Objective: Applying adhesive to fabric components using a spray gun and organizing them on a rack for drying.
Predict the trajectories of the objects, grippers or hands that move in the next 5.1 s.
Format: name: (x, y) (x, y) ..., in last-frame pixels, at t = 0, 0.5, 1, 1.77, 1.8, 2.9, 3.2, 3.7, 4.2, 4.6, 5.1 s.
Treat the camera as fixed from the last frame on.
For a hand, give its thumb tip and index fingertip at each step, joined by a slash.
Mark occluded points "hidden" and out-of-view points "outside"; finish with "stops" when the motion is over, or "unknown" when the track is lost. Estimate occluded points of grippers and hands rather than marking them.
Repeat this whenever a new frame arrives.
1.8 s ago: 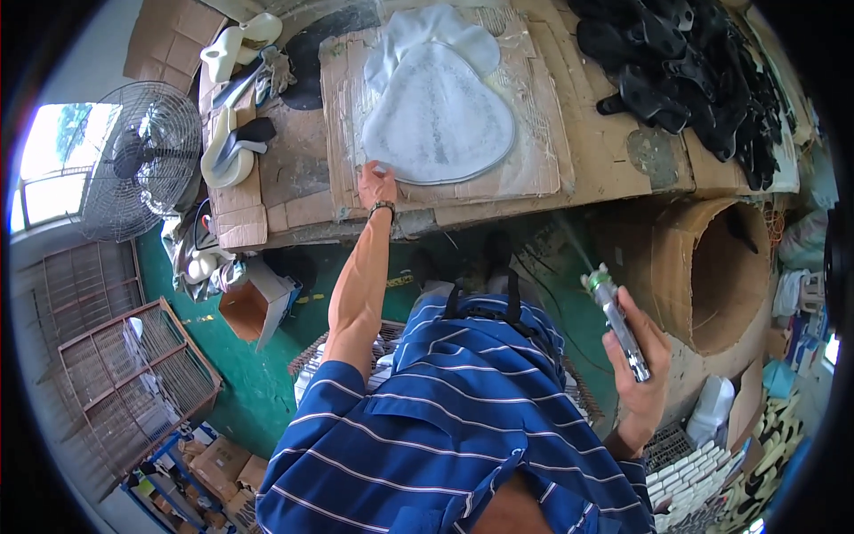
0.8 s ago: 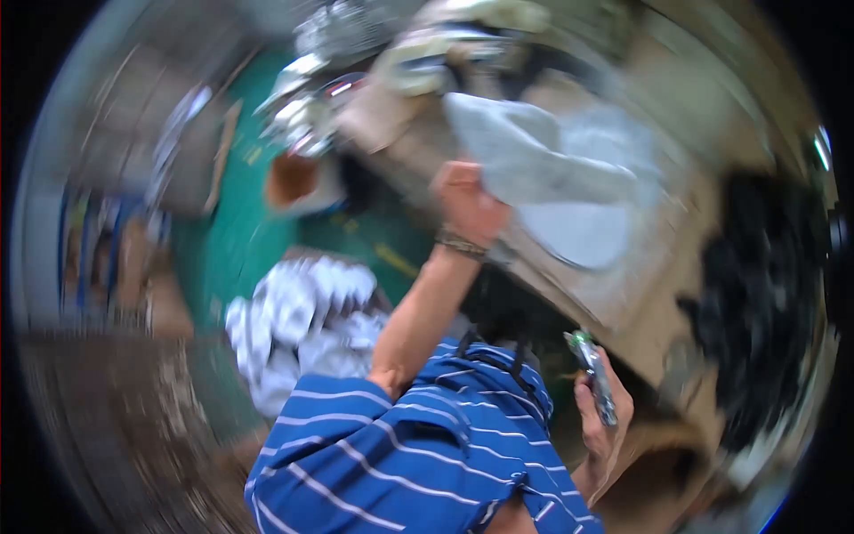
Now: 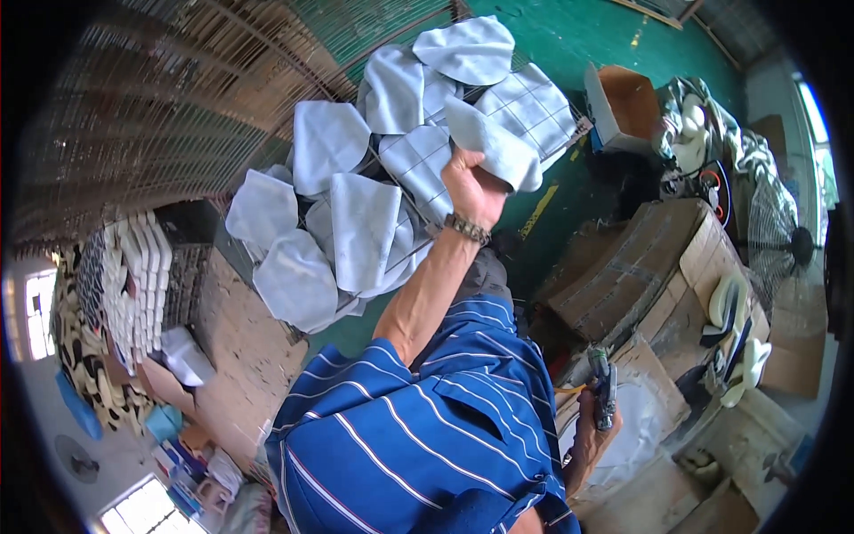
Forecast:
metal spray gun with green nozzle ring: (603, 387) (595, 374) (581, 413) (568, 490) (567, 485) (583, 477) (574, 495) (534, 496) (566, 479) (562, 490) (546, 501)
white saddle-shaped fabric piece: (494, 147) (445, 166) (451, 157) stops
left hand: (478, 156)/(483, 129) (442, 215)/(449, 218) (456, 228)/(464, 223) (589, 268)/(590, 267) (591, 270)/(590, 270) (578, 275)/(575, 275) (572, 264)/(570, 266) (577, 277)/(574, 279) (572, 275)/(570, 275) (570, 269)/(568, 269) (585, 297)/(583, 295)
right hand: (587, 394)/(600, 379) (582, 380)/(600, 359) (569, 413)/(589, 401) (562, 482)/(576, 497) (561, 478)/(576, 493) (579, 471)/(590, 483) (573, 485)/(581, 502) (534, 488)/(539, 501) (563, 475)/(573, 485) (556, 486)/(571, 498) (544, 495)/(551, 506)

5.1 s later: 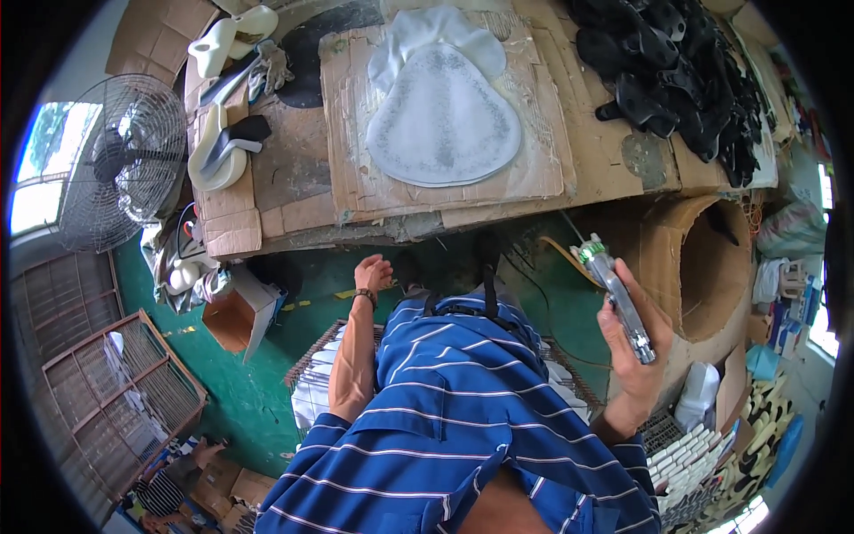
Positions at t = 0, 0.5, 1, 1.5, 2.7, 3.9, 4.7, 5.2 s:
metal spray gun with green nozzle ring: (614, 296) (599, 315) (628, 258) (537, 252) (380, 347) (411, 259) (430, 232) (436, 227)
white saddle-shaped fabric piece: (443, 121) (449, 121) (441, 122) (259, 356) (316, 410) stops
left hand: (382, 259)/(382, 255) (391, 170)/(383, 163) (409, 140)/(406, 145) (265, 294)/(250, 269) (357, 416)/(361, 423) (358, 251)/(359, 256) (349, 210)/(347, 204) (350, 210)/(348, 204)
right hand: (606, 312)/(621, 267) (594, 328)/(605, 280) (620, 272)/(615, 257) (541, 267)/(533, 255) (387, 359)/(365, 337) (401, 278)/(409, 238) (422, 247)/(429, 217) (431, 245)/(434, 213)

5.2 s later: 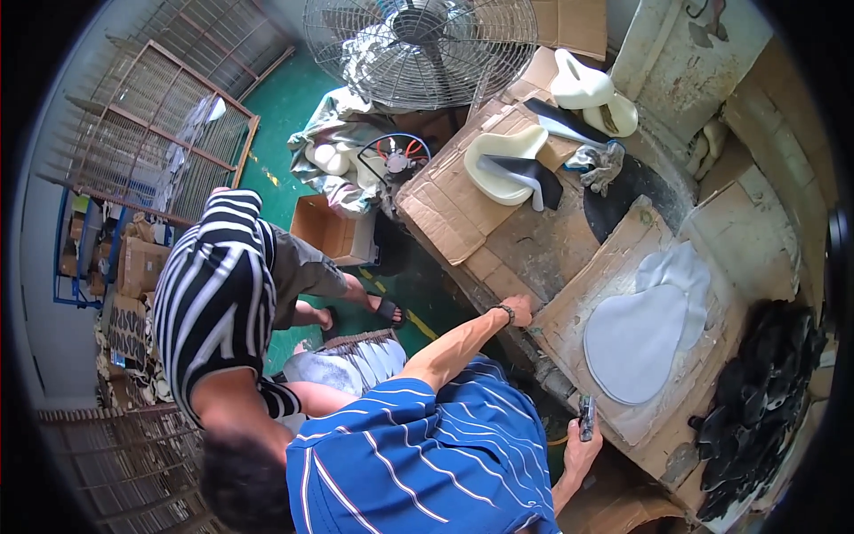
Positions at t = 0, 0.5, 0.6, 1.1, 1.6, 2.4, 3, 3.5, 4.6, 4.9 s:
metal spray gun with green nozzle ring: (587, 417) (581, 406) (583, 404) (602, 417) (620, 449) (635, 506) (626, 533) (614, 530) (637, 513) (636, 517)
left hand: (526, 315)/(527, 308) (531, 319)/(528, 306) (528, 318)/(527, 308) (527, 315)/(527, 307) (530, 314)/(527, 304) (452, 383)/(449, 383) (502, 367)/(506, 360) (460, 376)/(461, 378) (469, 370)/(473, 367) (471, 372)/(475, 368)
right hand: (576, 424)/(593, 406) (572, 411)/(591, 392) (574, 410)/(593, 391) (593, 423)/(611, 404) (612, 456)/(630, 434) (623, 512)/(651, 494) outside/(643, 523) (602, 533)/(632, 520) (623, 513)/(655, 501) (624, 517)/(655, 506)

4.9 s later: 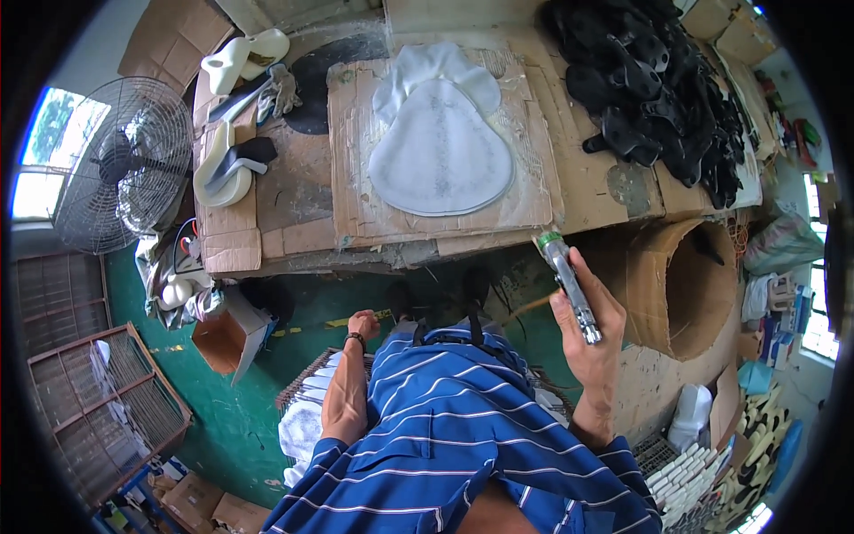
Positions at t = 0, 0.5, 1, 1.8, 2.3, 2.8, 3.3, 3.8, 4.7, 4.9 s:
metal spray gun with green nozzle ring: (568, 284) (587, 348) (581, 329) (595, 347) (588, 346) (614, 309) (621, 276) (521, 264) (453, 391) (464, 392)
white saddle-shaped fabric piece: (440, 154) (440, 154) (440, 154) (440, 154) (440, 154) (446, 150) (430, 135) (333, 477) outside outside
left hand: (371, 316)/(373, 310) (378, 308)/(380, 301) (377, 312)/(378, 305) (384, 290)/(384, 281) (388, 203)/(379, 195) (388, 196)/(383, 192) (393, 157)/(388, 165) (350, 418)/(322, 397) outside outside
right hand: (555, 298)/(574, 251) (576, 363)/(590, 321) (573, 341)/(586, 294) (591, 358)/(600, 314) (592, 354)/(600, 309) (610, 328)/(618, 283) (607, 290)/(609, 259) (530, 285)/(519, 269) (469, 400)/(435, 390) (480, 399)/(447, 393)

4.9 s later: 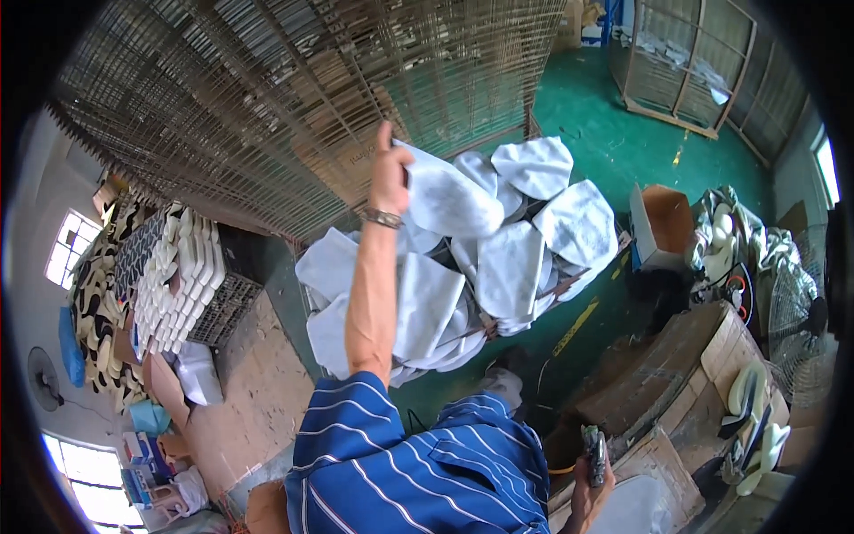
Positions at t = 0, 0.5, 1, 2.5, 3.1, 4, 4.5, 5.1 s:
metal spray gun with green nozzle ring: (594, 454) (600, 418) (585, 436) (611, 369) (613, 377) outside outside outside
white saddle-shaped fabric piece: (447, 194) (363, 122) (410, 215) (583, 115) (583, 173) (699, 356) stops
rusty wire grid panel: (387, 127) (384, 123) (424, 230) (509, 238) stops
left hand: (408, 159)/(391, 126) (320, 70)/(314, 68) (361, 177)/(357, 151) (510, 141)/(503, 137) (517, 173)/(516, 173) (558, 345)/(560, 352) (596, 367)/(595, 366) (592, 361)/(591, 360)
right hand: (583, 460)/(598, 439) (590, 423)/(600, 403) (578, 445)/(590, 421) (604, 372)/(619, 360) (603, 381)/(624, 375) outside outside (577, 526)/outside

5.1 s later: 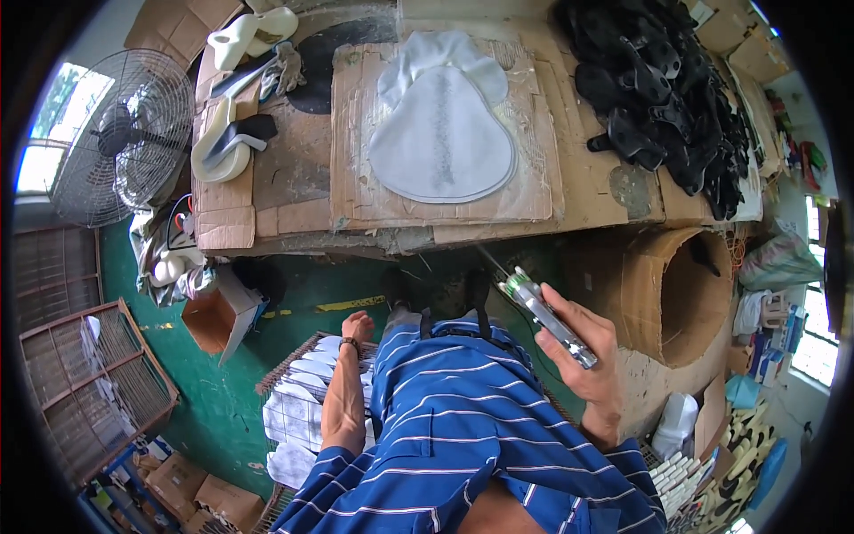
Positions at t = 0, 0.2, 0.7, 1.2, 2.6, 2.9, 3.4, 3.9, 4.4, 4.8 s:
metal spray gun with green nozzle ring: (548, 318) (550, 278) (581, 280) (567, 308) (589, 313) (590, 306) (568, 304) (498, 356) (450, 385) (509, 345)
white saddle-shaped fabric piece: (442, 140) (442, 140) (442, 140) (442, 140) (455, 138) (457, 126) (300, 442) outside outside outside
left hand: (366, 314)/(366, 310) (368, 306)/(368, 301) (369, 321)/(369, 317) (371, 298)/(372, 294) (394, 178)/(388, 169) (399, 149)/(397, 145) (336, 305)/(324, 255) (373, 523)/(353, 518) (400, 502)/(398, 492) (408, 355)/(400, 349)
right hand: (541, 337)/(545, 286) (541, 292)/(553, 240) (571, 292)/(587, 251) (556, 324)/(564, 278) (579, 320)/(598, 278) (577, 320)/(594, 278) (566, 319)/(558, 284) (504, 368)/(471, 349) (465, 393)/(429, 380) (516, 360)/(490, 335)

